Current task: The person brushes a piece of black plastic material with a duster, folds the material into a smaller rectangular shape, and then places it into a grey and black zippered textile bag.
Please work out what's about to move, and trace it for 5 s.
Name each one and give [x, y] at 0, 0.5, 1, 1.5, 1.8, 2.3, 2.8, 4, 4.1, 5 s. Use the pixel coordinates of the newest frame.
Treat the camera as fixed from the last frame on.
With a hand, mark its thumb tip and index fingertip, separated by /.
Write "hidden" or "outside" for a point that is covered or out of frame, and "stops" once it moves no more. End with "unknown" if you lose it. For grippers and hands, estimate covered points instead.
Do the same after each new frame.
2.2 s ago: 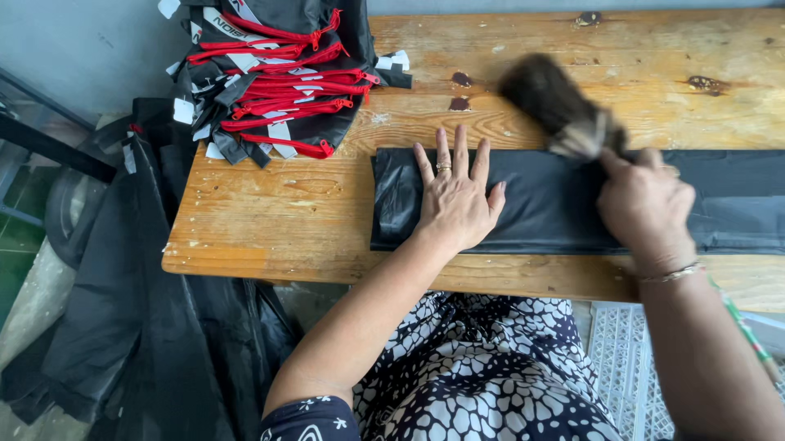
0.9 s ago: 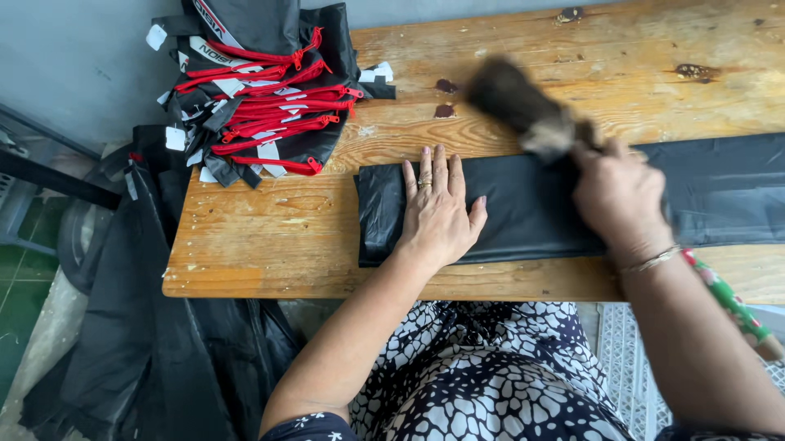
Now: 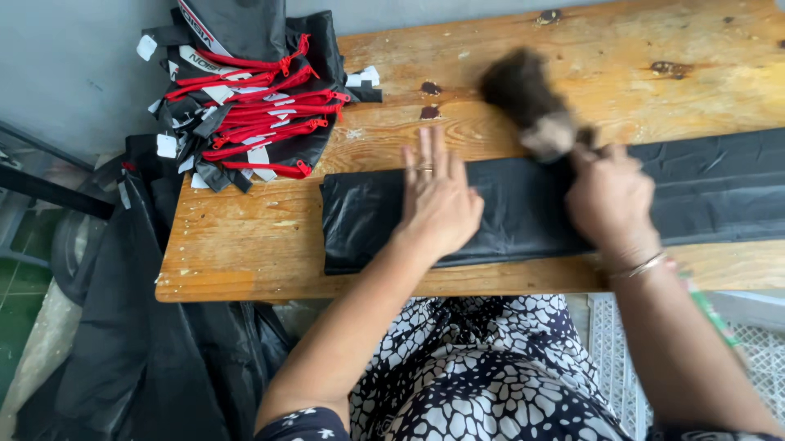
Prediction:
feather duster with green floral handle: [569, 143] [619, 141] [566, 151] [517, 170] [624, 158] [595, 167] [526, 190] [495, 116] stops
folded black plastic material: [656, 198] [582, 216] [560, 221] [519, 237] [513, 236] [503, 237] [508, 240] [498, 235] [500, 235] [506, 237]
left hand: [476, 191]/[452, 151] [457, 214]/[431, 168] [485, 214]/[461, 163] [506, 228]/[494, 175] [482, 230]/[472, 181] [490, 234]/[482, 184] [487, 238]/[483, 209] [491, 240]/[491, 192] stops
right hand: [591, 178]/[576, 160] [636, 182]/[623, 152] [592, 184]/[568, 165] [525, 212]/[519, 177] [638, 196]/[628, 163] [617, 199]/[602, 180] [553, 221]/[533, 196] [488, 189]/[490, 140] [487, 228]/[500, 185] [562, 216]/[584, 166]

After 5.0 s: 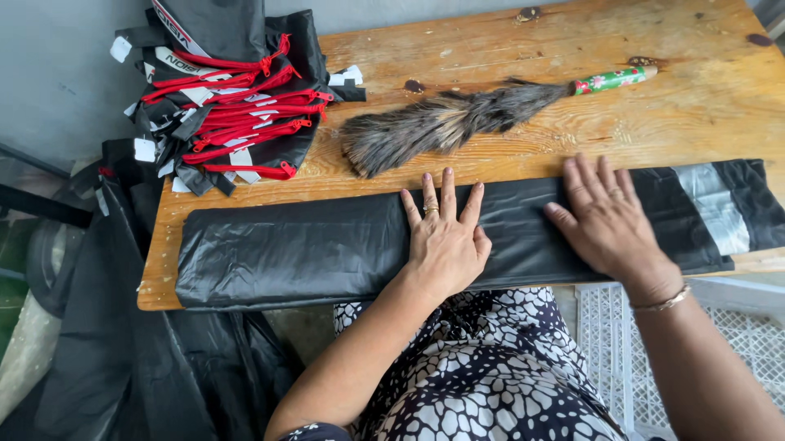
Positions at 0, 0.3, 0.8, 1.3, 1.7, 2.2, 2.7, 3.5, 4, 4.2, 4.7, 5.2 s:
folded black plastic material: [493, 233] [482, 234] [486, 222] [481, 213] [475, 212] [473, 211] [470, 211] [473, 213] [475, 217] [471, 215] [385, 231] [390, 234]
left hand: [479, 232]/[480, 182] [533, 256]/[524, 209] [554, 261]/[546, 203] [544, 228]/[547, 200] [542, 217]/[545, 190] [546, 243]/[546, 197] [518, 255]/[544, 197] [528, 225]/[545, 192] [554, 267]/[564, 219] [541, 254]/[557, 217] [383, 137]/[375, 134] [427, 196]/[404, 181]
right hand: [547, 210]/[568, 160] [546, 223]/[566, 174] [550, 210]/[556, 182] [589, 217]/[578, 210] [631, 206]/[580, 206] [589, 222]/[585, 226] [588, 225]/[582, 200] [612, 176]/[568, 166] [657, 167]/[666, 158] [574, 200]/[597, 185] [487, 241]/[460, 209] [522, 245]/[490, 221]

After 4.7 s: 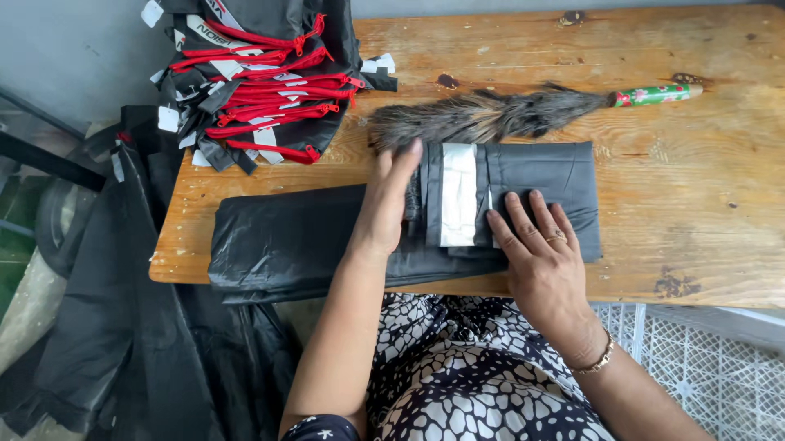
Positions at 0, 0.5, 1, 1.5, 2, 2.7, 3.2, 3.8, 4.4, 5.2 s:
folded black plastic material: [411, 227] [412, 230] [415, 229] [409, 228] [404, 227] [408, 229] [406, 229] [411, 227] [366, 235] [353, 238]
left hand: [427, 130]/[410, 126] [455, 195]/[432, 177] [441, 195]/[446, 173] [503, 182]/[497, 156] [512, 208]/[494, 163] [511, 216]/[495, 171] [512, 214]/[496, 166] [514, 212]/[493, 167] [496, 215]/[488, 170] [428, 157]/[420, 179]
right hand: [512, 247]/[489, 212] [547, 255]/[517, 227] [482, 255]/[498, 200] [461, 251]/[477, 205] [556, 216]/[536, 188] [506, 213]/[528, 166] [562, 196]/[611, 173] [534, 226]/[548, 211] [506, 242]/[509, 194] [499, 260]/[455, 218]

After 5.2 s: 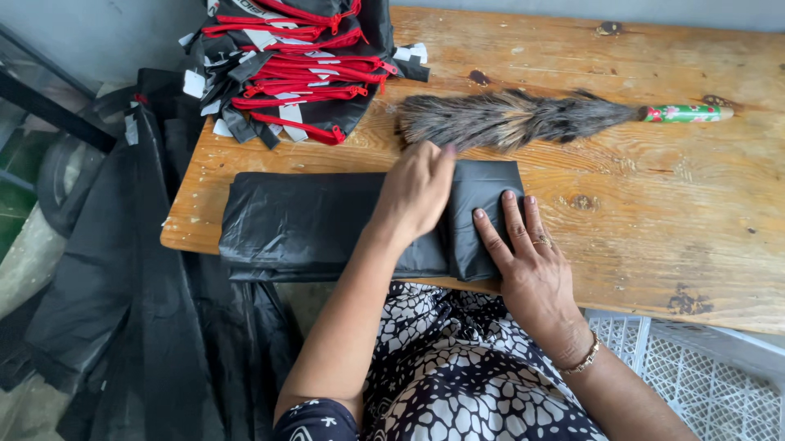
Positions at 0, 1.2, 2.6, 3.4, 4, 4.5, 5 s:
folded black plastic material: [372, 225] [367, 224] [370, 224] [472, 229] [489, 223] [479, 221] [460, 223]
left hand: [457, 150]/[444, 172] [441, 179]/[440, 161] [444, 181]/[443, 175] [530, 200]/[536, 192] [555, 204]/[545, 200] [553, 212]/[539, 205] [504, 246]/[515, 209]
right hand: [515, 260]/[477, 214] [462, 223]/[469, 171] [471, 223]/[529, 180] [586, 240]/[624, 217] [594, 248]/[618, 206] [562, 244]/[610, 224] [551, 251]/[600, 214]

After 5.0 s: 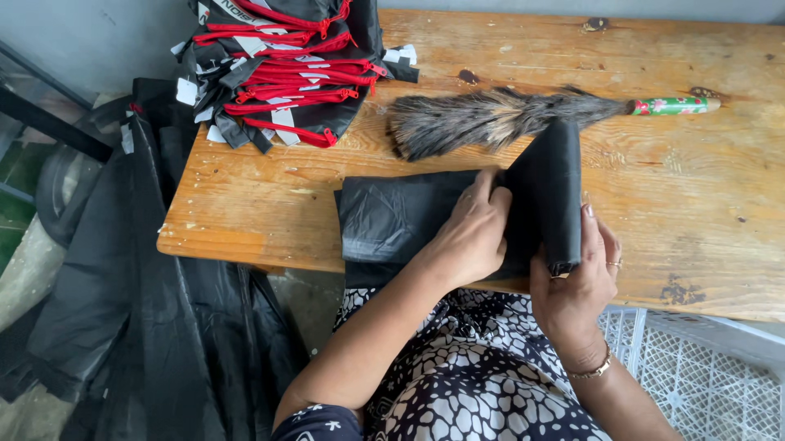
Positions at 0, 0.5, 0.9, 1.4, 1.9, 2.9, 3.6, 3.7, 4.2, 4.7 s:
folded black plastic material: [451, 220] [437, 229] [433, 225] [436, 224] [442, 221] [447, 226] [455, 229] [452, 232] stops
left hand: [496, 242]/[506, 205] [504, 247]/[481, 190] [469, 226]/[467, 205] [469, 199]/[418, 162] [455, 196]/[427, 159] [466, 211]/[431, 169] [490, 242]/[449, 223] [481, 239]/[441, 228] [477, 244]/[438, 235] [470, 260]/[439, 237]
right hand: [542, 246]/[587, 208] [517, 251]/[528, 219] [510, 254]/[491, 223] [491, 269]/[459, 228] [481, 168]/[465, 145] [448, 192]/[442, 156] [481, 180]/[496, 202] [477, 179]/[496, 202] [496, 186]/[520, 210] [484, 191]/[513, 198]

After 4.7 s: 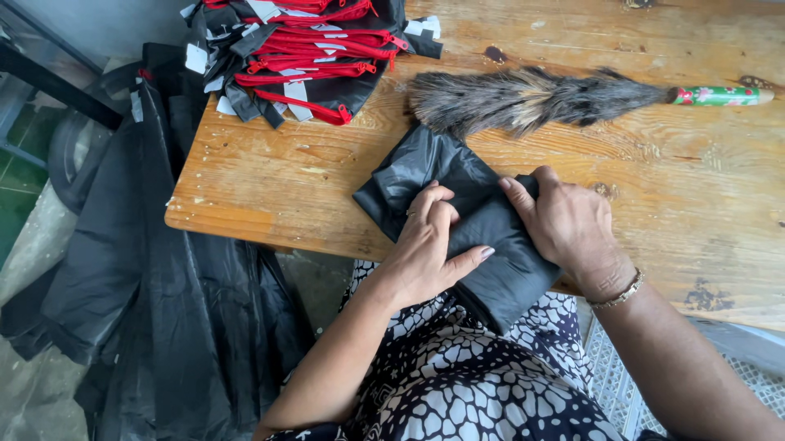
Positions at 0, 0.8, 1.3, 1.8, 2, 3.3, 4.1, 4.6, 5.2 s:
folded black plastic material: [469, 225] [452, 226] [444, 225] [479, 235] [495, 241] [534, 221] stops
left hand: [486, 253]/[454, 226] [457, 247]/[444, 213] [419, 212]/[378, 195] [474, 211]/[407, 166] [487, 216]/[437, 165] [514, 180]/[512, 152] [495, 181]/[476, 190] [481, 177]/[464, 179] [533, 212]/[508, 212]
right hand: [505, 180]/[534, 188] [451, 243]/[450, 182] [448, 243]/[455, 179] [463, 259]/[496, 205] [483, 260]/[517, 220] [552, 217]/[575, 217] [518, 251]/[563, 230] [511, 229]/[548, 222] [517, 238]/[555, 211]

